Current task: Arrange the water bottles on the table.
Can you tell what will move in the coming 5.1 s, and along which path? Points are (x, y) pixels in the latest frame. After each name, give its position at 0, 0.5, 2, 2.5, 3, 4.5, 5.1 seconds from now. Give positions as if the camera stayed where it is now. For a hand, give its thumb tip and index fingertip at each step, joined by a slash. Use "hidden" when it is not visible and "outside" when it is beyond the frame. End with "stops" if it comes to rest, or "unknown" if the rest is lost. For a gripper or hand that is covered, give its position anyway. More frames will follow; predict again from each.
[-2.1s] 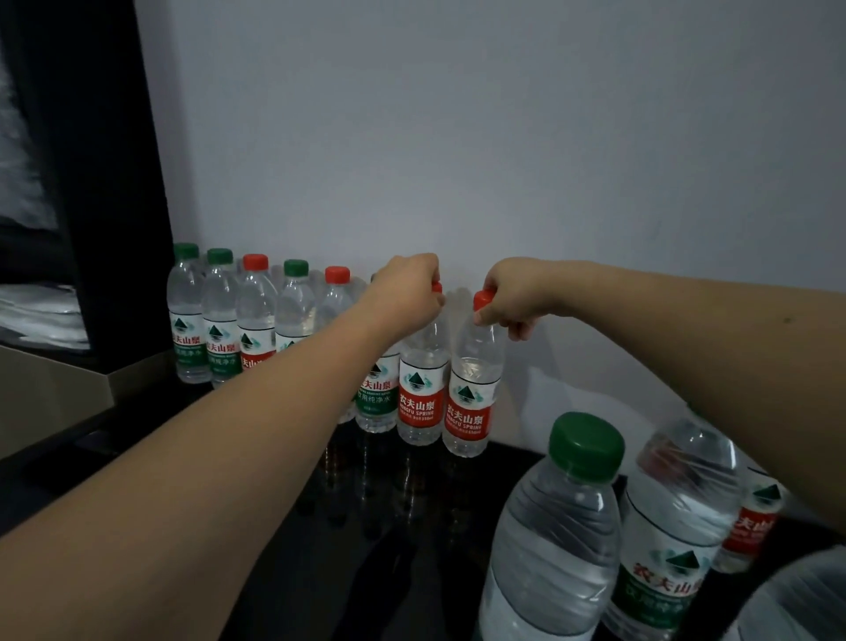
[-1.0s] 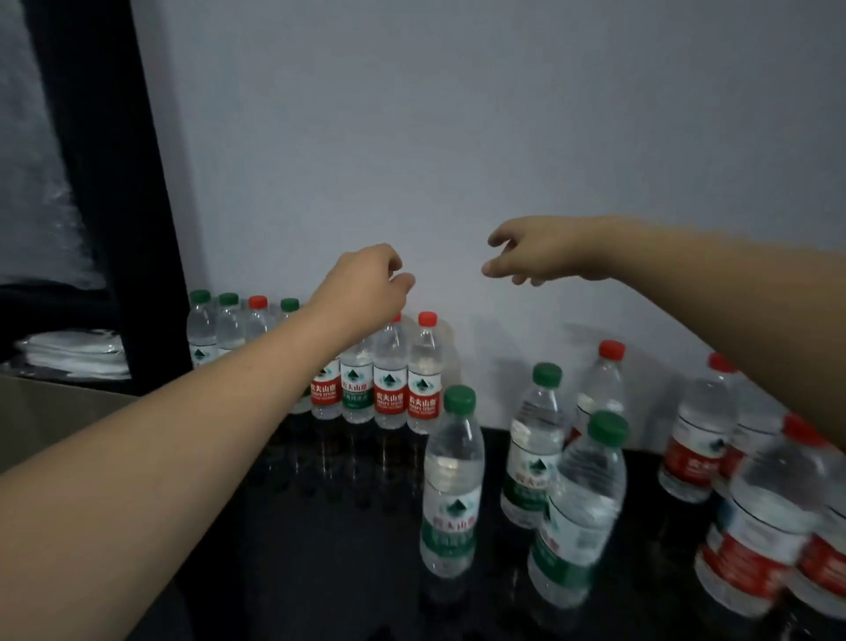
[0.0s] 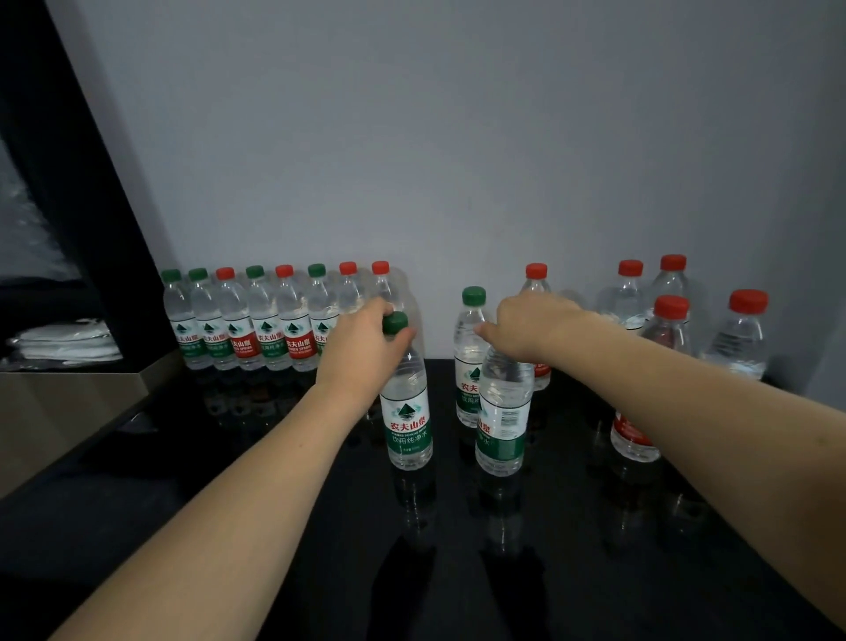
green-capped water bottle: (404, 397) (404, 397) (390, 248) (416, 303) (419, 318) (428, 286) (428, 286)
green-capped water bottle: (505, 400) (499, 400) (459, 223) (456, 297) (453, 316) (462, 326) (462, 326)
left hand: (410, 326)/(395, 321) (412, 326)/(393, 321) (394, 171)/(381, 165) (422, 245)/(411, 238) (421, 266)/(411, 261) (487, 289)/(481, 285) (487, 297)/(485, 285)
right hand: (480, 319)/(509, 336) (487, 322)/(514, 330) (440, 151)/(470, 154) (441, 240)/(466, 245) (437, 266)/(460, 268) (571, 282)/(570, 260) (524, 266)/(535, 264)

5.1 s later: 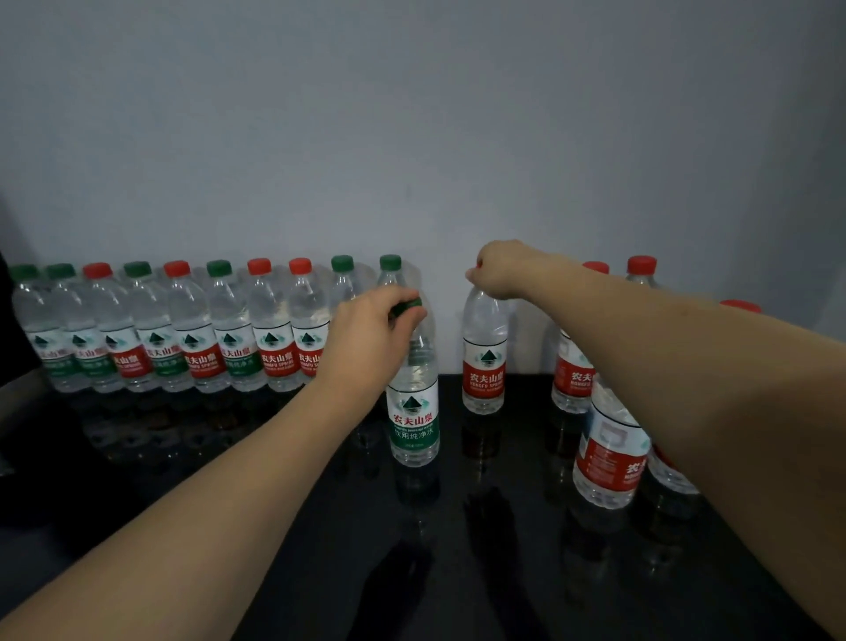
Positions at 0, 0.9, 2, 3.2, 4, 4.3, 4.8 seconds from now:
green-capped water bottle: (412, 387) (430, 331) (429, 329) (453, 322) stops
red-capped water bottle: (485, 344) (492, 326) (469, 325) (497, 311) stops
red-capped water bottle: (615, 436) (615, 436) (615, 436) (615, 436) (615, 436) (614, 416) (610, 414)
red-capped water bottle: (674, 469) (674, 469) (674, 469) (674, 469) (674, 469) (717, 407) (717, 407)
left hand: (420, 307)/(419, 291) (448, 257)/(437, 255) (433, 262)/(433, 261) (477, 207)/(459, 180) (666, 311)/(629, 270) (683, 315)/(638, 282) (668, 319)/(652, 326)
right hand: (472, 267)/(485, 264) (478, 259)/(503, 262) (473, 263)/(469, 270) (571, 228)/(569, 192) (734, 303)/(730, 284) (701, 309)/(718, 314) (692, 313)/(734, 327)

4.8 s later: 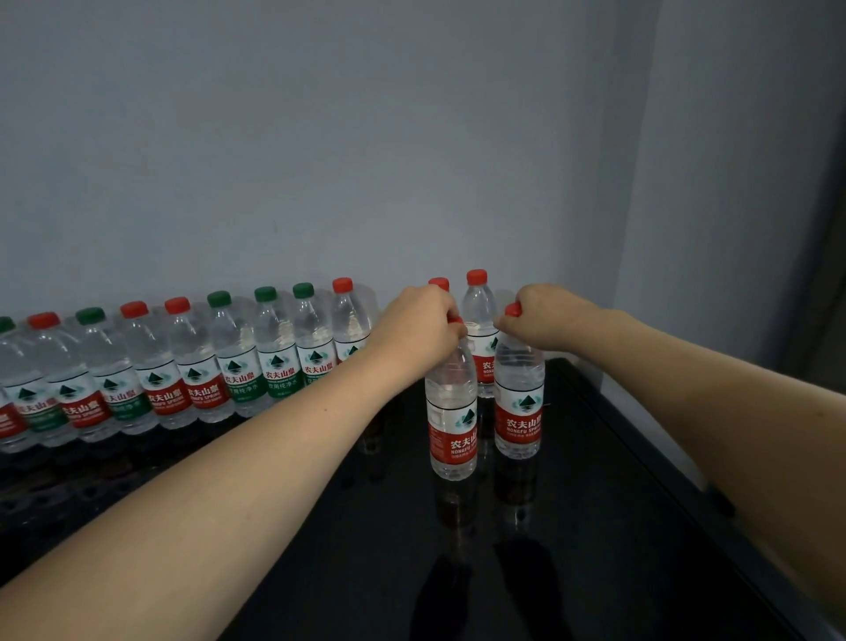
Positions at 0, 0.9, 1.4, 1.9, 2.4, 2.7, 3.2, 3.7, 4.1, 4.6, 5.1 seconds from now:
red-capped water bottle: (452, 403) (371, 240) (383, 242) (386, 288) (388, 329) (389, 336) (387, 335) (387, 335) (393, 349) stops
red-capped water bottle: (518, 386) (441, 187) (434, 195) (422, 234) (416, 292) (415, 311) (412, 323) (410, 324) (423, 334) stops
red-capped water bottle: (439, 287) (439, 287) (439, 287) (439, 287) (439, 287) (439, 287) (439, 287) (439, 287) (439, 287) (429, 307) (450, 296)
red-capped water bottle: (480, 333) (480, 333) (480, 333) (480, 333) (480, 333) (480, 333) (480, 333) (480, 333) (480, 333) (483, 336) (501, 326)
left hand: (464, 322)/(457, 329) (367, 143)/(368, 125) (376, 169)/(378, 155) (386, 229)/(384, 213) (389, 278)/(390, 265) (388, 284)/(388, 271) (386, 280)/(388, 273) (387, 278)/(387, 271) (396, 259)/(390, 242) (448, 282)/(440, 277) (471, 267)/(462, 260)
right hand: (495, 315)/(521, 323) (433, 93)/(472, 112) (433, 127)/(459, 146) (407, 171)/(435, 183) (406, 237)/(430, 247) (410, 265)/(427, 266) (407, 286)/(424, 279) (403, 288)/(424, 278) (444, 245)/(453, 239) (465, 281)/(469, 271) (497, 266)/(504, 267)

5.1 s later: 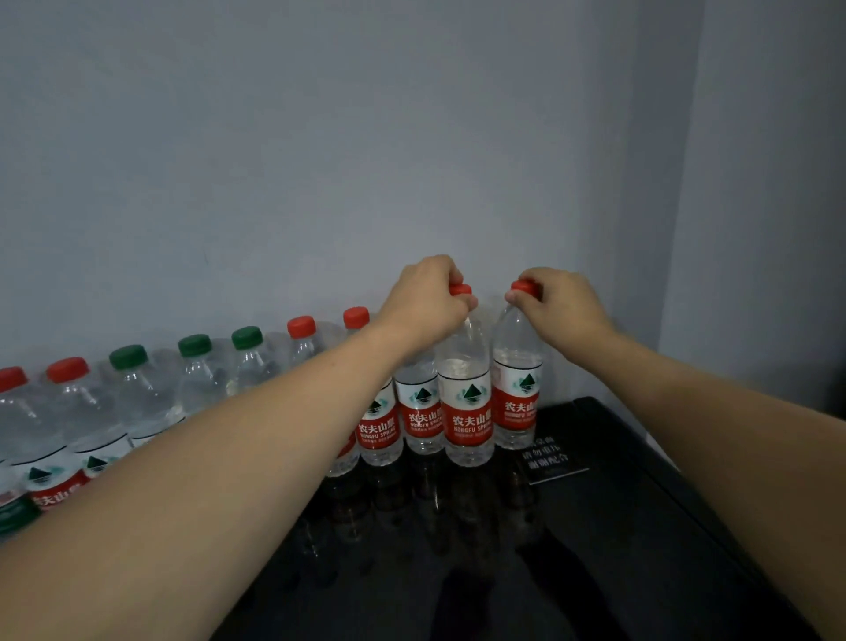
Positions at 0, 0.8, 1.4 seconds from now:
right hand: (507, 290)/(516, 290) (488, 291)/(499, 292) (484, 294)/(490, 288)

